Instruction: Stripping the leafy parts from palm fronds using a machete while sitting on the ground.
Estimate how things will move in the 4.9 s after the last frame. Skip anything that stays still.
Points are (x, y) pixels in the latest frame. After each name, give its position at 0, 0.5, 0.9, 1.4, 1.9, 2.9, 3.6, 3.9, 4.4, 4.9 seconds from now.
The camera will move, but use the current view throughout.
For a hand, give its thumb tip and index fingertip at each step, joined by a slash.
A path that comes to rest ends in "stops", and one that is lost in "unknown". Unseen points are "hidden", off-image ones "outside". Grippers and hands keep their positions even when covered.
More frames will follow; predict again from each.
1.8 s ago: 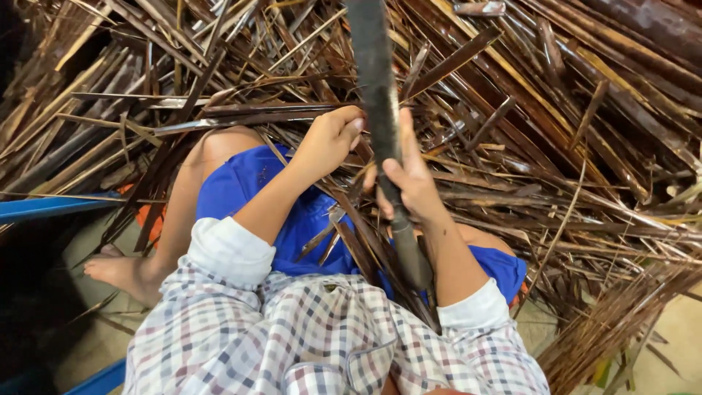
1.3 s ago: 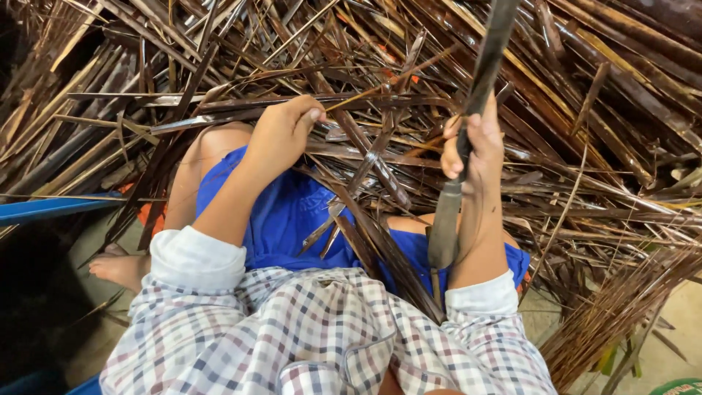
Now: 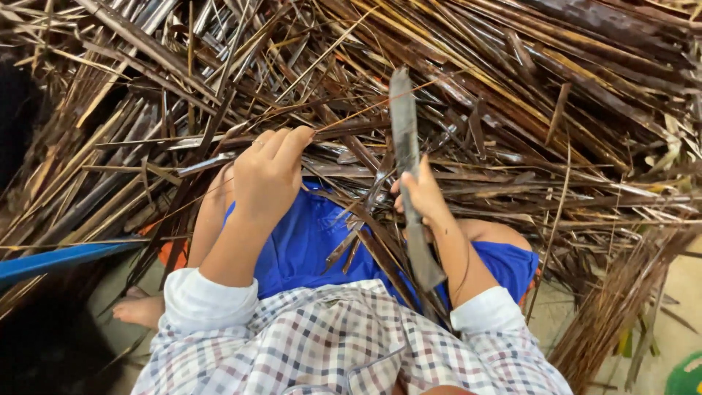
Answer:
machete: (408, 170) (418, 213) stops
thin palm midrib: (316, 132) (282, 186) (333, 175) (449, 232) (521, 323) hidden hidden hidden hidden hidden
brown palm leaflet: hidden hidden hidden hidden hidden hidden (468, 94) (438, 105) (411, 134) (383, 128)
left hand: (302, 138)/(308, 137) (331, 184)/(335, 190) (316, 186)/(316, 190) (355, 199)/(351, 210) (262, 153)/(260, 160) (293, 176)/(292, 161) (316, 174)/(321, 164) (367, 199)/(371, 169) (372, 216)/(383, 208) (346, 180)/(357, 178)
right hand: (406, 175)/(426, 155) (417, 200)/(444, 164) (521, 242)/(516, 227) (537, 286)/(527, 274) (592, 377)/(585, 377) (574, 309)/(581, 305) (502, 125)/(495, 135) (449, 169)/(446, 171) (431, 214)/(451, 199) (411, 207)/(432, 199)

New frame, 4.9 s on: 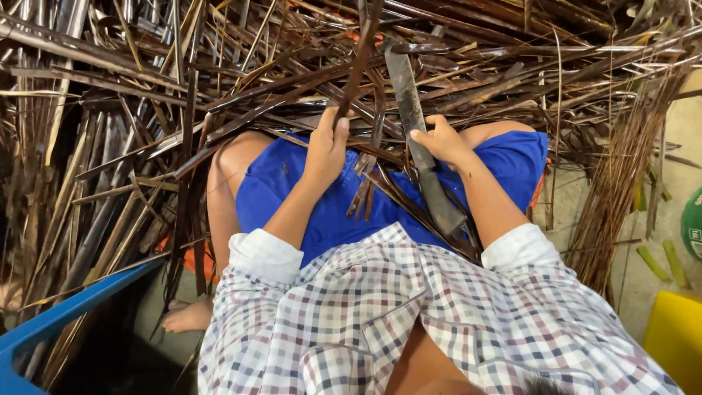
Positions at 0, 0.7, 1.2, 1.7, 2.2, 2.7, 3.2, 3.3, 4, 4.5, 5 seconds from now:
machete: (417, 137) (437, 121) (345, 126) (342, 118) (343, 118) (348, 122) (349, 117) (353, 115) (354, 123) (409, 100) (461, 75)
brown palm leaflet: (363, 53) (345, 48) (401, 52) (408, 55) (401, 60) (389, 57) (438, 70) (432, 65) (403, 64) (417, 68) (421, 80)
left hand: (342, 121)/(351, 117) (341, 113)/(351, 106) (348, 135)/(353, 130) (345, 136)/(351, 129) (341, 137)/(352, 142) (353, 135)/(357, 135) (352, 127)/(355, 133) (356, 127)/(358, 130) (358, 133)/(365, 138) (358, 134)/(364, 146) (320, 149)/(311, 172)
right hand: (410, 134)/(427, 121) (443, 146)/(436, 138) (368, 159)/(369, 105) (373, 159)/(369, 107) (375, 155)/(366, 113) (375, 157)/(370, 111) (379, 154)/(370, 114) (382, 153)/(374, 112) (380, 160)/(377, 110) (414, 122)/(421, 72) (458, 67)/(482, 28)

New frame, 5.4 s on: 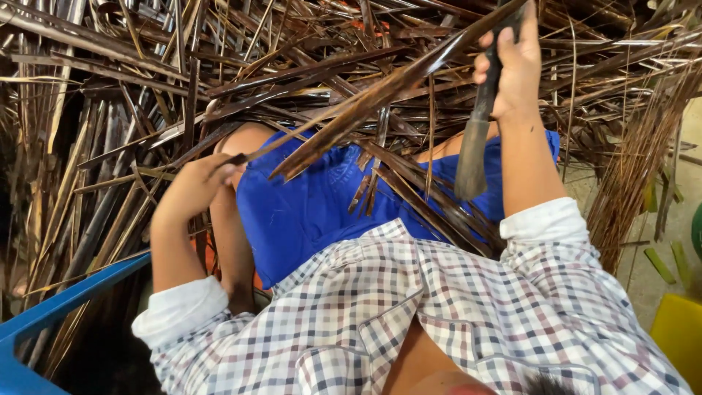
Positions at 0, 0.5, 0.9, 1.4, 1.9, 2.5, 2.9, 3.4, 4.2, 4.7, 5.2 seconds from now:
machete: (497, 49) (563, 42) (571, 44) (395, 82) (363, 86) (355, 96) (358, 97) (413, 77) (520, 31) (574, 15) (601, 15)
brown palm leaflet: (395, 82) (264, 104) (147, 71) (347, 58) (376, 34) (414, 38) (420, 45) (392, 60) (405, 59) (310, 76) (305, 115)
left hand: (231, 168)/(240, 169) (106, 185)/(108, 172) (160, 137)/(173, 125) (339, 85)/(343, 65) (342, 93)/(356, 88) (344, 106)/(339, 120) (349, 110)/(358, 117) (328, 127)/(338, 109) (251, 166)/(237, 150) (89, 174)/(97, 172) (103, 213)/(97, 196)
right hand: (504, 29)/outside (579, 10)/outside (593, 22)/outside (398, 91)/(408, 15) (374, 107)/(360, 42) (379, 127)/(365, 66) (380, 133)/(373, 70) (411, 92)/(422, 24) (521, 14)/outside outside (597, 7)/outside

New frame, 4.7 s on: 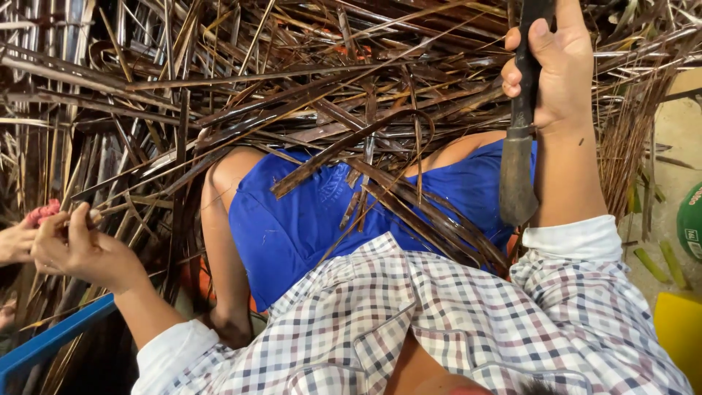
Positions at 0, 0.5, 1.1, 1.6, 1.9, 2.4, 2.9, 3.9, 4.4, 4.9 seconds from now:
machete: (533, 33) (556, 33) (364, 143) (429, 113) (452, 113) (436, 106) (392, 110) (407, 111) (401, 129) (406, 159)
brown palm leaflet: (296, 99) (294, 135) (358, 161) (326, 145) (337, 157) (353, 128) (360, 129) (333, 130) (310, 139) (278, 204)
left hand: (80, 203)/(88, 201) (95, 241)/(88, 224) (356, 157)/(337, 159) (232, 155)/(237, 149) (127, 182)/(33, 223) (350, 128)/(351, 123) (348, 142)/(354, 137) (305, 156)/(312, 152) (299, 156)/(309, 158) (335, 182)/(336, 184)
right hand: (535, 19)/outside (552, 25)/outside (389, 178)/(387, 128) (440, 140)/(435, 134) (454, 136)/(449, 130) (442, 144)/(458, 76) (418, 151)/(402, 138) (424, 142)/(413, 131) (406, 147)/(401, 140) (411, 162)/(402, 120)

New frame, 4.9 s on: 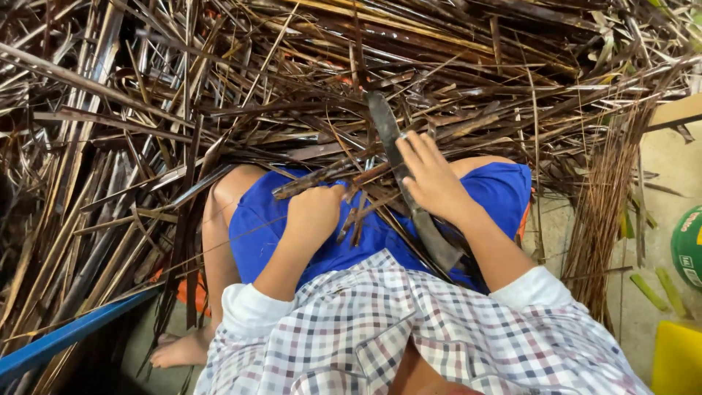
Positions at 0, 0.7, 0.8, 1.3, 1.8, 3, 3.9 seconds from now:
machete: (404, 178) (404, 178) (404, 178) (404, 178) (404, 178) (404, 178) (434, 134)
brown palm leaflet: (280, 217) (637, 240) (632, 254) hidden hidden hidden hidden
brown palm leaflet: hidden hidden hidden hidden (408, 29) (313, 67) (323, 71)
left hand: (335, 198)/(337, 199) (215, 177)/(220, 175) (224, 178)/(229, 174) (226, 173)/(218, 134) (279, 165)/(281, 150) (298, 138)/(312, 132) (315, 141)/(327, 137)
right hand: (408, 179)/(399, 140) (648, 293)/(644, 283) (645, 311)/(642, 305) (574, 175)/(572, 166) (471, 66)/(465, 53) (408, 149)/(422, 138) (433, 143)/(443, 119)

